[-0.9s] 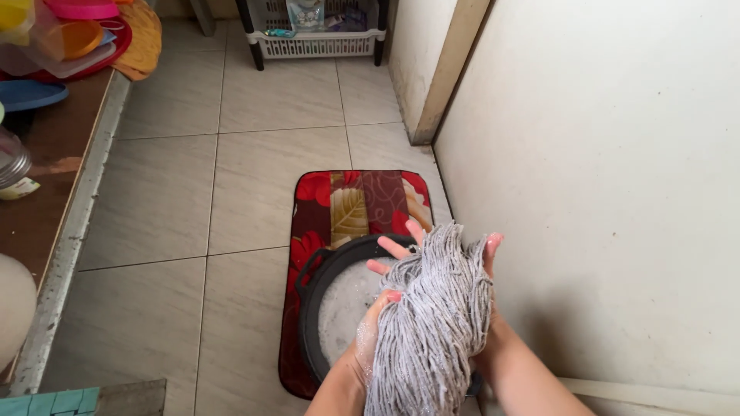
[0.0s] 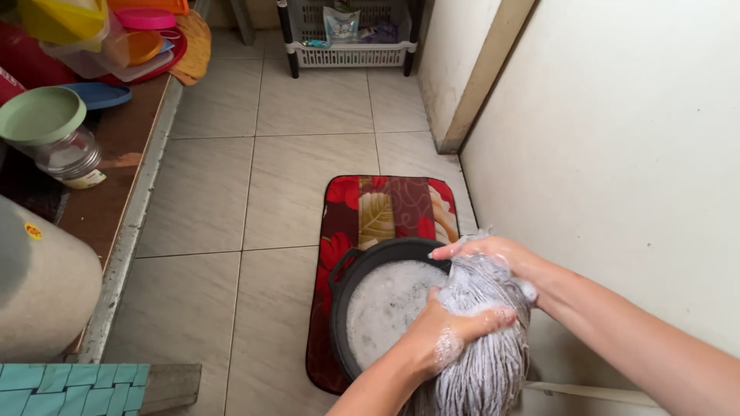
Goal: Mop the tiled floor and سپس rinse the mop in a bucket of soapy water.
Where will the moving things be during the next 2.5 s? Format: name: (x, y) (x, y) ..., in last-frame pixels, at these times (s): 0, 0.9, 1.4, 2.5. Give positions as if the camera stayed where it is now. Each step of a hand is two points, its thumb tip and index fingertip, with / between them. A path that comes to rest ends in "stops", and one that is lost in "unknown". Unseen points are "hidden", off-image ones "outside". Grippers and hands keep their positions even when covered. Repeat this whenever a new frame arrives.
grey string mop with purple handle: (483, 335) (473, 342) (471, 355) (504, 307)
left hand: (505, 311)/(452, 294) (478, 318)/(423, 290) (498, 320)/(416, 289) (480, 258)/(391, 251)
right hand: (456, 255)/(434, 254) (433, 262)/(436, 268) (447, 258)/(452, 261) (547, 367)/outside

